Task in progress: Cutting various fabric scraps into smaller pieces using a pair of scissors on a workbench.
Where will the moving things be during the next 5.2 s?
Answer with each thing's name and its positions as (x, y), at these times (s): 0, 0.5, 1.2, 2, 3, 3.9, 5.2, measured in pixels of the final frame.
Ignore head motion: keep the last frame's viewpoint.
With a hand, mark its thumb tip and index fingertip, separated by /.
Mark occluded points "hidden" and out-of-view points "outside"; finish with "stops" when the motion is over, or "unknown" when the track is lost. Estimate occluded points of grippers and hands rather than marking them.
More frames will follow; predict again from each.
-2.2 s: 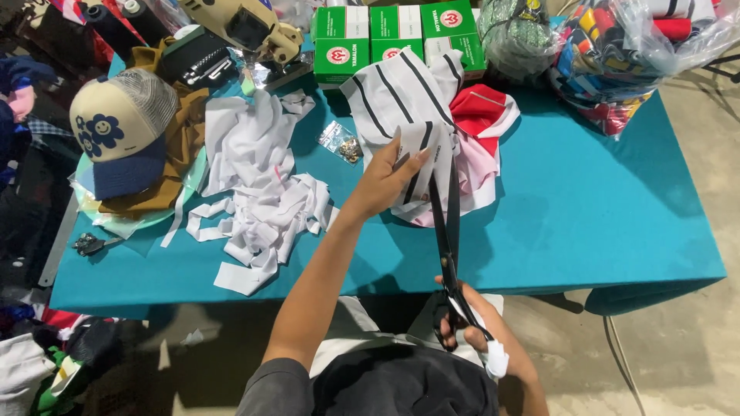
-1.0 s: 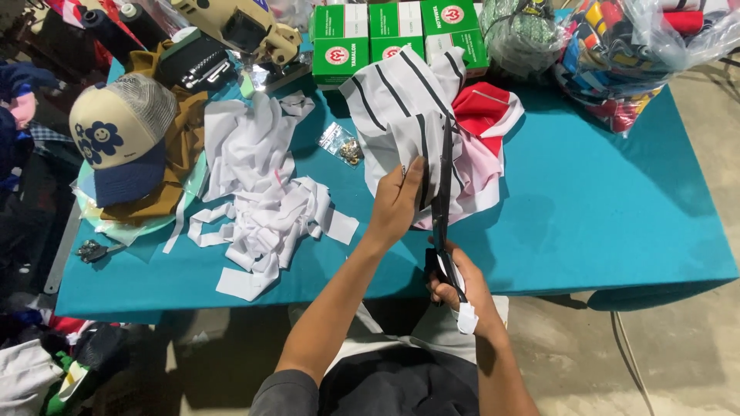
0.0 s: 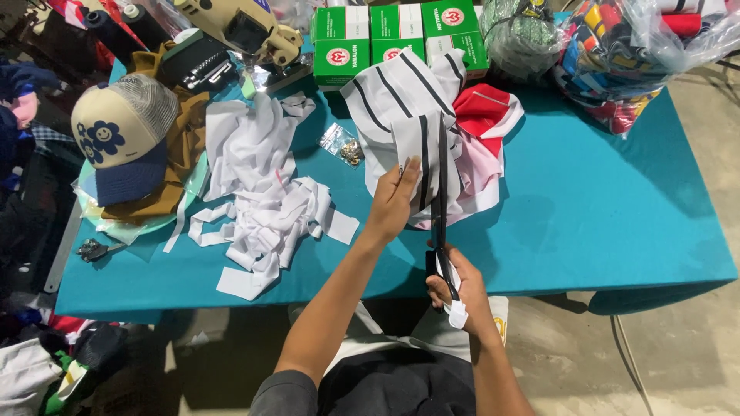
large black scissors: (439, 229) (464, 271) (508, 273) (464, 269) (436, 219) (430, 152) (436, 153)
white fabric with black stripes: (405, 124) (408, 125) (391, 117) (394, 120) (396, 118) (408, 91) (414, 83)
left hand: (412, 170)/(427, 165) (394, 140)/(404, 132) (387, 154)/(398, 145) (406, 144)/(387, 164) (414, 166)/(427, 158) (391, 57)/(401, 43) (386, 63)/(410, 53)
right hand: (426, 276)/(427, 244) (501, 329)/(460, 302) (520, 346)/(489, 287) (474, 341)/(454, 290) (437, 281)/(423, 245) (421, 211)/(427, 166) (421, 207)/(425, 168)

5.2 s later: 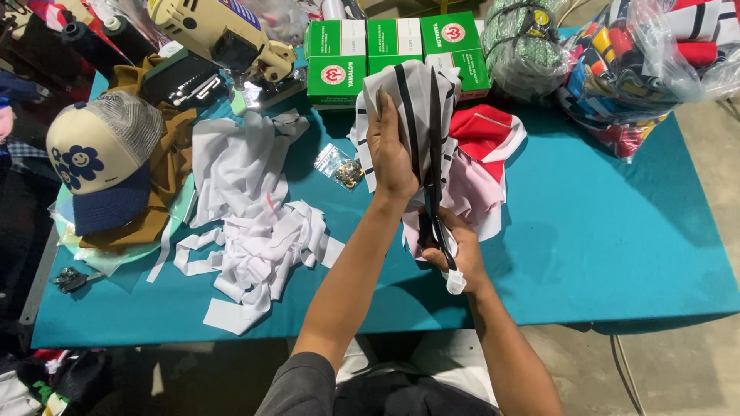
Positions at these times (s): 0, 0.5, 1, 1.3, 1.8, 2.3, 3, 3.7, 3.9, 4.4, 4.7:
large black scissors: (434, 191) (436, 189) (441, 188) (440, 189) (440, 190) (447, 246) (478, 245) (455, 273) (447, 267) (436, 198) (437, 180)
white fabric with black stripes: (410, 121) (415, 119) (420, 119) (420, 120) (422, 120) (409, 141) (408, 151) (408, 164) (412, 163) (403, 151) (407, 146)
left hand: (380, 100)/(406, 90) (395, 99)/(425, 96) (404, 99)/(431, 104) (402, 98)/(430, 95) (404, 108)/(423, 87) (378, 100)/(396, 97) unknown
right hand: (417, 250)/(422, 205) (425, 258)/(423, 204) (423, 246)/(430, 203) (416, 246)/(425, 213) (418, 244)/(429, 214) (467, 303)/(427, 279) (496, 289)/(453, 260) (488, 359)/(427, 294) (468, 350)/(424, 294) (439, 275)/(434, 255) (435, 244)/(437, 230)

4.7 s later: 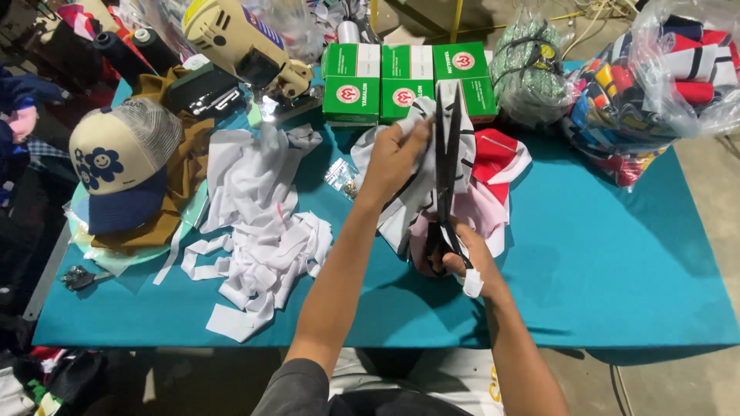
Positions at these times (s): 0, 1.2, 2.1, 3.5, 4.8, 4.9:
large black scissors: (445, 194) (422, 213) (446, 199) (449, 203) (468, 258) (460, 264)
white fabric with black stripes: (419, 159) (414, 153) (430, 143) (426, 147) (378, 140) (390, 156)
left hand: (424, 125)/(421, 146) (391, 101)/(399, 102) (424, 126)/(436, 116) (417, 116)/(432, 106) (390, 154)/(392, 145) (372, 160)/(375, 176)
right hand: (441, 255)/(443, 243) (435, 277)/(428, 260) (433, 260)/(437, 242) (431, 257)/(445, 238) (470, 318)/(446, 292) (469, 329)/(442, 293)

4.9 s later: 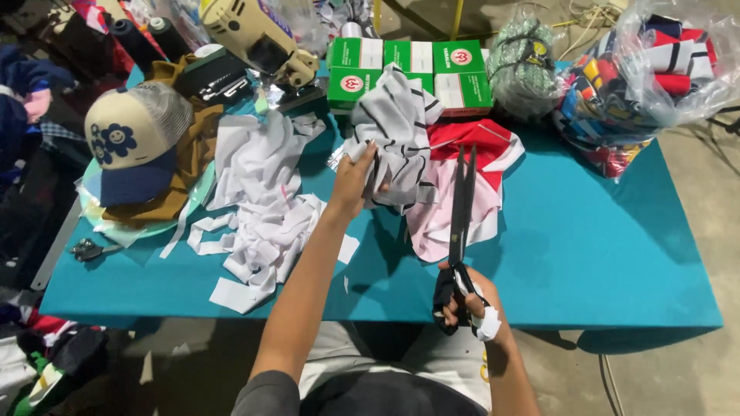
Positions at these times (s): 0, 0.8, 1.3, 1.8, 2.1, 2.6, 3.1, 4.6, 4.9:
large black scissors: (457, 240) (424, 266) (431, 213) (441, 197) (448, 194) (447, 194) (456, 193) (454, 195) (450, 198)
white fabric with black stripes: (393, 139) (399, 135) (394, 129) (410, 139) (418, 130) (416, 124) (422, 129) stops
left hand: (376, 142)/(379, 157) (395, 149)/(394, 124) (416, 158)/(411, 167) (426, 92)/(412, 134) (429, 92)/(429, 117) (419, 96)/(443, 93) (422, 108)/(443, 98) (420, 113)/(441, 100) (422, 110)/(440, 103)
right hand: (465, 297)/(439, 269) (438, 337)/(416, 292) (434, 299)/(430, 248) (423, 262)/(437, 213) (434, 255)/(440, 234) (443, 264)/(434, 245) (451, 262)/(437, 223) (430, 247)/(441, 227) (437, 255)/(439, 234)

